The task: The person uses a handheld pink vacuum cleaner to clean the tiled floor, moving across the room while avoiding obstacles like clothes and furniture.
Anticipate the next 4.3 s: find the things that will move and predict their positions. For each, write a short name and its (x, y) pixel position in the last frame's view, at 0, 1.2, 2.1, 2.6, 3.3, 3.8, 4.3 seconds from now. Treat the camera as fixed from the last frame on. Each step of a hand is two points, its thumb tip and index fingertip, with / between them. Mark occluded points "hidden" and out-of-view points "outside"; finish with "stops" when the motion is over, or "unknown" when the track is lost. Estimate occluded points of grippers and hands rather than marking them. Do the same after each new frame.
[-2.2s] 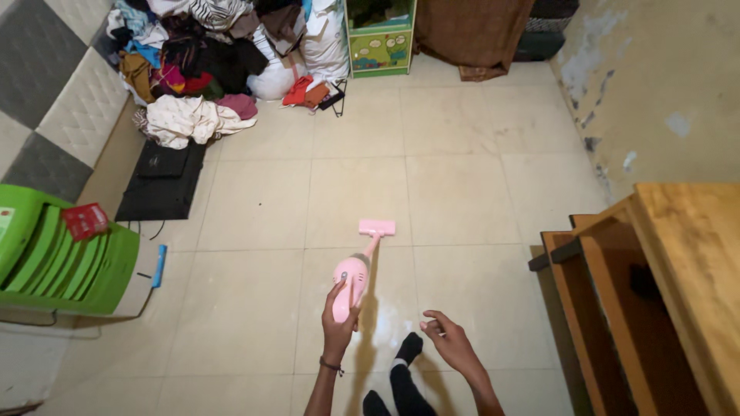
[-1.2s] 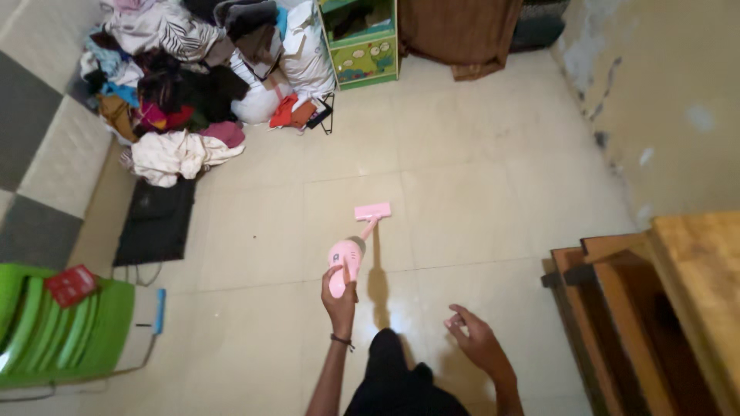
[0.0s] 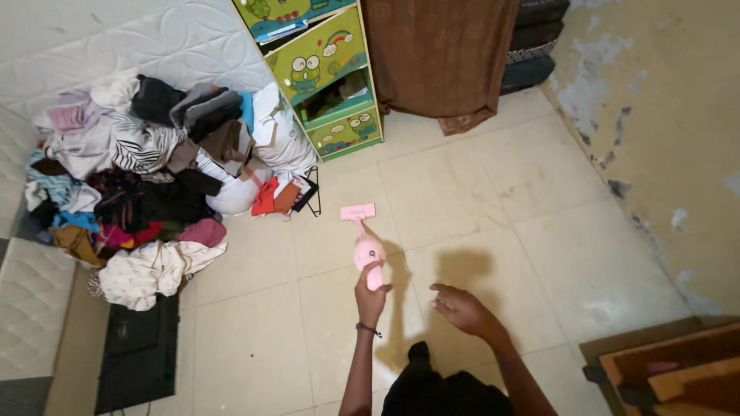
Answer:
pink handheld stick vacuum cleaner: (368, 248) outside outside outside outside (244, 358) (273, 380)
left hand: (388, 287)/(379, 265) outside outside outside outside (285, 365)/(249, 363) (310, 415)/(289, 378)
right hand: (431, 304)/(430, 290) outside outside outside (443, 400)/(433, 386) (318, 343)/(315, 328) (356, 337)/(353, 323)

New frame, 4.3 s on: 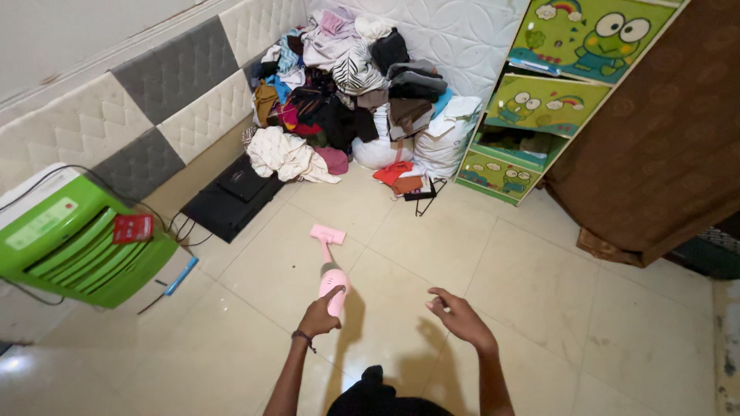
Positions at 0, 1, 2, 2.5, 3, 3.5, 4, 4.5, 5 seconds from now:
pink handheld stick vacuum cleaner: (333, 278) outside outside outside (284, 337) (288, 253) (292, 250) (335, 328) outside
left hand: (336, 326)/(342, 289) outside outside outside (292, 394)/(274, 355) (288, 285)/(282, 262) (288, 290)/(283, 261) (345, 387)/(335, 343) outside
right hand: (428, 304)/(429, 294) outside outside outside (382, 376)/(392, 344) (336, 281)/(346, 257) (339, 287)/(348, 267) (409, 405)/(412, 377) outside

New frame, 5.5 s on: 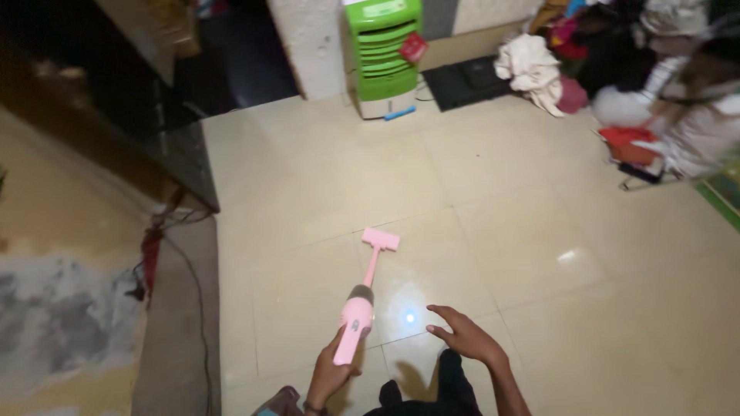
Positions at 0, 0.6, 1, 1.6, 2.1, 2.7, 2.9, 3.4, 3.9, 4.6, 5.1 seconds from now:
pink handheld stick vacuum cleaner: (358, 306) (356, 282) (383, 221) (354, 158) (306, 117) (301, 168) (315, 169) (344, 210) (343, 224) (264, 217) (276, 169)
left hand: (356, 368)/(346, 321) (362, 313)/(339, 297) (400, 238)/(380, 230) (373, 173)/(356, 172) (322, 125)/(305, 125) (304, 184)/(312, 190) (318, 186)/(320, 188) (365, 237)/(356, 217) (349, 252)/(342, 236) (240, 234)/(250, 236) (253, 178)/(261, 181)
right hand: (427, 326)/(429, 306) (417, 319)/(416, 300) (484, 257)/(485, 244) (436, 185)/(433, 178) (375, 112)/(376, 105) (363, 136)/(361, 129) (376, 153)/(374, 146) (451, 230)/(452, 222) (392, 228)/(390, 215) (323, 234)/(330, 224) (294, 158)/(305, 152)

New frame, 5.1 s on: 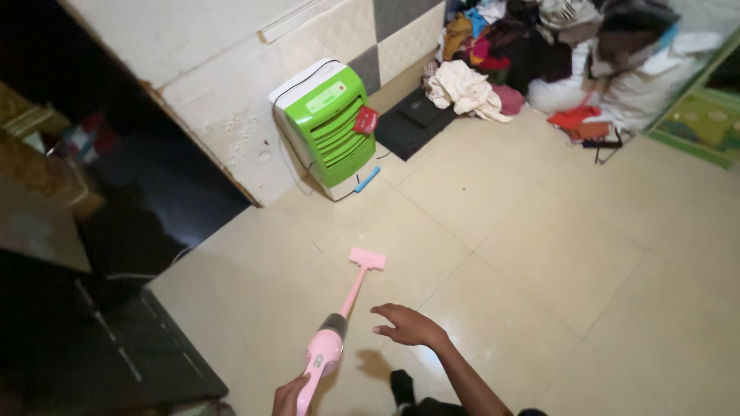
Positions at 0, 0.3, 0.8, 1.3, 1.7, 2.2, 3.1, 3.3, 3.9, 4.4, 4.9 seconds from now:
pink handheld stick vacuum cleaner: (328, 340) (318, 308) (327, 282) (264, 346) (294, 312) (379, 267) (502, 199) (524, 183) (518, 187) (535, 258) (480, 327)
left hand: (309, 370)/(315, 364) (301, 343)/(304, 328) (317, 302)/(324, 299) (237, 369)/(248, 356) (264, 326)/(276, 322) (357, 280)/(366, 277) (482, 206)/(484, 211) (509, 189)/(511, 197) (501, 192)/(501, 201) (519, 274)/(520, 274) (450, 366)/(467, 342)
right hand: (375, 331)/(374, 311) (362, 307)/(363, 289) (380, 347)/(395, 332) (281, 399)/(300, 379) (300, 384)/(319, 367) (389, 340)/(408, 330) (520, 257)/(534, 257) (549, 206)/(558, 208) (555, 210)/(565, 210) (541, 315)/(554, 313) (474, 398)/(492, 398)

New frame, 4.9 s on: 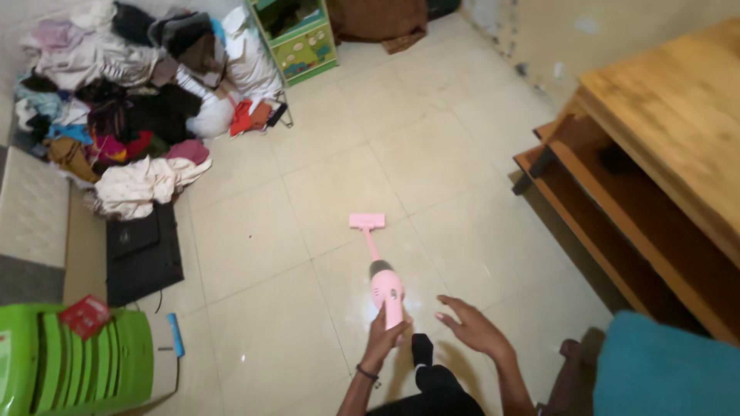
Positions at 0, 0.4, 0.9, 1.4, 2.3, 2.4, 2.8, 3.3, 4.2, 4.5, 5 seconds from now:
pink handheld stick vacuum cleaner: (385, 282) (351, 361) (359, 388) (340, 323) (356, 203) (359, 190) (370, 148) (388, 92) (413, 20) (418, 37) (387, 84)
left hand: (408, 323)/(393, 298) (351, 410)/(349, 383) outside/(370, 408) (330, 347)/(343, 338) (351, 226)/(359, 213) (353, 216)/(360, 204) (347, 164)/(344, 145) (328, 98)/(326, 91) (344, 31)/(344, 28) (355, 38)/(356, 35) (296, 111)/(297, 108)
right hand: (438, 316)/(440, 300) outside/(398, 400) outside (354, 371)/(370, 340) (350, 215)/(361, 204) (351, 211)/(360, 201) (366, 168)/(375, 161) (390, 115)/(391, 108) (412, 42)/(414, 32) (419, 54)/(421, 47) (387, 106)/(390, 97)

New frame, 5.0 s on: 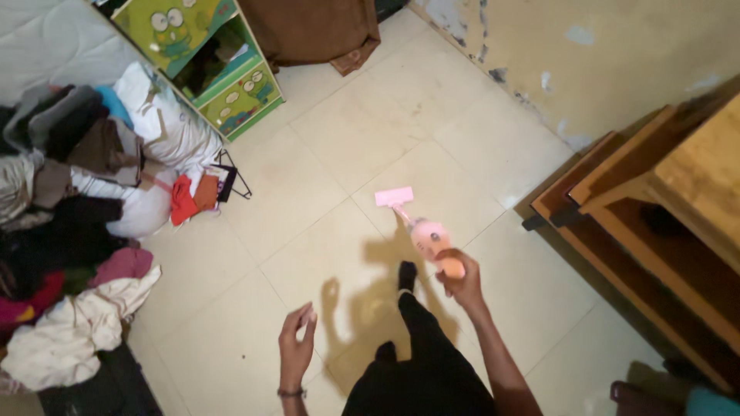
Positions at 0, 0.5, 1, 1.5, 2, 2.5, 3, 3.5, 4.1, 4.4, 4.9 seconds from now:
pink handheld stick vacuum cleaner: (428, 237) (424, 257) (516, 405) outside (528, 372) (485, 279) (476, 166) (441, 78) (434, 153) (419, 219) (404, 343)
left hand: (314, 316)/(311, 304) (367, 378)/(362, 359) outside outside outside outside/(381, 401) (377, 271)/(372, 261) (367, 196)/(360, 189) (365, 248)/(358, 235) (372, 383)/(361, 372) outside
right hand: (439, 272)/(439, 258) (425, 280)/(425, 270) outside outside (551, 412)/(549, 399) (506, 313)/(504, 300) (505, 190)/(501, 182) (457, 92)/(458, 79) (458, 163)/(468, 145) (444, 233)/(452, 212) (438, 353)/(430, 336)

